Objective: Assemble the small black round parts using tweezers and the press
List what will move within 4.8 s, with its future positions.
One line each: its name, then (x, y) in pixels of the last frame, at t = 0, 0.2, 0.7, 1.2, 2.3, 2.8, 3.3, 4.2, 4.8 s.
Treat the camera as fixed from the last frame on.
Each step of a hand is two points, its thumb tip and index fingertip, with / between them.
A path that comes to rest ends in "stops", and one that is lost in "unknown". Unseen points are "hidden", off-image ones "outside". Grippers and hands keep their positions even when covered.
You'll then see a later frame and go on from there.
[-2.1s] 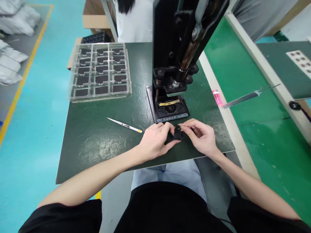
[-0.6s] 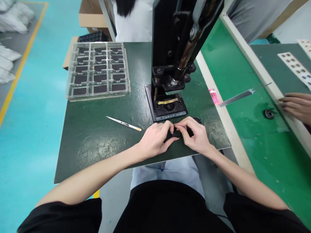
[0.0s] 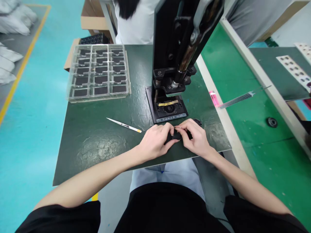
small black round part: (176, 134) (177, 134) (176, 135) (176, 134) (170, 108) stops
left hand: (177, 140)/(171, 135) (177, 140)/(171, 135) (176, 140)/(170, 134) (177, 140)/(170, 134) (170, 116)/(157, 104) (167, 119)/(150, 98) (167, 119)/(150, 98) (166, 119)/(149, 99) (166, 117)/(148, 97)
right hand: (179, 129)/(177, 133) (179, 129)/(178, 134) (179, 128)/(178, 133) (201, 117)/(199, 121) (203, 120)/(194, 119) unknown

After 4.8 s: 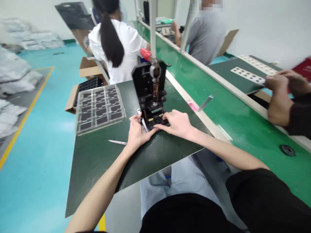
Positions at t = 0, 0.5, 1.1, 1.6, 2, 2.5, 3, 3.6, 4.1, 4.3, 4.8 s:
small black round part: (159, 120) (171, 123) (250, 97) (248, 99) stops
small black round part: (183, 129) (183, 129) (183, 129) (183, 129) (179, 139) stops
left hand: (158, 129)/(141, 117) (158, 127)/(142, 116) (163, 131)/(161, 130) (178, 142)/(184, 133) (182, 145)/(180, 143) (180, 146)/(178, 145) stops
right hand: (155, 125)/(164, 121) (166, 127)/(173, 121) (243, 96)/(255, 99) (226, 120)/(218, 121) (227, 106)/(218, 110) (219, 91)/(213, 96) (222, 95)/(221, 97) (223, 97)/(217, 96) (220, 100)/(217, 98) (219, 101)/(216, 96) (223, 101)/(221, 99)

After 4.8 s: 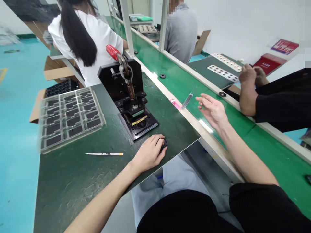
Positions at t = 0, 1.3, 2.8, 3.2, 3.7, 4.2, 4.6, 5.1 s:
thin metal strip: hidden (191, 107) (168, 105) (175, 122) (177, 120) (175, 124) (170, 130) (168, 128)
left hand: (166, 148)/(164, 147) (166, 148)/(164, 147) (163, 148)/(159, 140) (163, 148)/(158, 136) (166, 145)/(159, 135) (165, 148)/(158, 135) stops
right hand: (201, 99)/(199, 97) (187, 106)/(188, 108) (150, 115)/(152, 118) (164, 132)/(165, 135) (165, 131)/(166, 133) (164, 134)/(164, 137) (162, 136)/(162, 140) (161, 136)/(164, 140)

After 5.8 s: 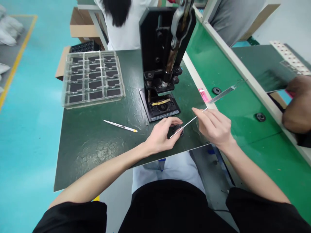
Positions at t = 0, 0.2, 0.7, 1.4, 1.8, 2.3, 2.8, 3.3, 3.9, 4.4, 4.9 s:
small black round part: (176, 131) (175, 138) (176, 135) (178, 132) (176, 132) (178, 131) (178, 120) (162, 105) (163, 105) stops
small black round part: (217, 91) (217, 91) (217, 91) (217, 91) (217, 91) (227, 105) (232, 112) (224, 118) (197, 130) stops
press lever with red handle: outside outside outside outside outside outside outside outside outside outside (185, 65)
thin metal strip: (190, 122) (200, 118) (209, 122) (197, 116) (193, 122) (243, 103) (242, 118) (233, 128) (208, 137) stops
left hand: (182, 132)/(182, 124) (189, 138)/(193, 131) (186, 134)/(188, 140) (180, 138)/(176, 122) (179, 137)/(175, 122) (180, 137)/(173, 125) (179, 127)/(169, 115) (164, 110)/(155, 105) (166, 111)/(156, 105) unknown
right hand: (198, 116)/(191, 111) (202, 114)/(197, 107) (189, 132)/(183, 128) (184, 123)/(181, 127) (182, 126)/(179, 129) (217, 108)/(211, 110) (229, 114)/(233, 113) (215, 123)/(226, 120) (193, 136)/(198, 130) (192, 136)/(198, 129) (195, 135)/(197, 129)

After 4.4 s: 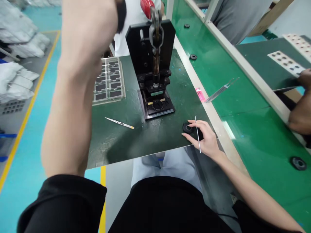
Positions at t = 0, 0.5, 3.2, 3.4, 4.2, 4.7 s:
press lever with red handle: (147, 7) (171, 67) hidden hidden hidden hidden
thin metal strip: (198, 135) (198, 135) (201, 136) (184, 123) (169, 110) (166, 110)
right hand: (184, 134)/(188, 127) (187, 133)/(188, 127) (190, 131)/(190, 128) (170, 121)/(175, 117) (155, 108)/(164, 105) (151, 109)/(162, 105)

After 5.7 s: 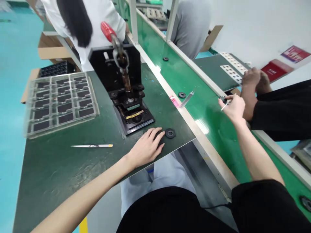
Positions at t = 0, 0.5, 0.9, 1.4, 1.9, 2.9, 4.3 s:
small black round part: (170, 133) (156, 136) (144, 139) (151, 141) (151, 143) stops
small black round part: (182, 95) (182, 95) (190, 104) (182, 131) (158, 137) stops
thin metal strip: (226, 105) (216, 97) (191, 108) (193, 136) (159, 127) (148, 110) (166, 127)
left hand: (164, 144)/(165, 134) (172, 138)/(172, 133) (143, 136)/(145, 134) (158, 146)/(150, 136) (154, 150)/(150, 139) (154, 152)/(151, 138) (155, 150)/(146, 141)
right hand: (215, 98)/(226, 101) (208, 95)/(211, 94) (185, 105)/(185, 104) (181, 125)/(181, 124) (147, 122)/(143, 120) (135, 116)/(137, 120) (152, 137)/(152, 140)

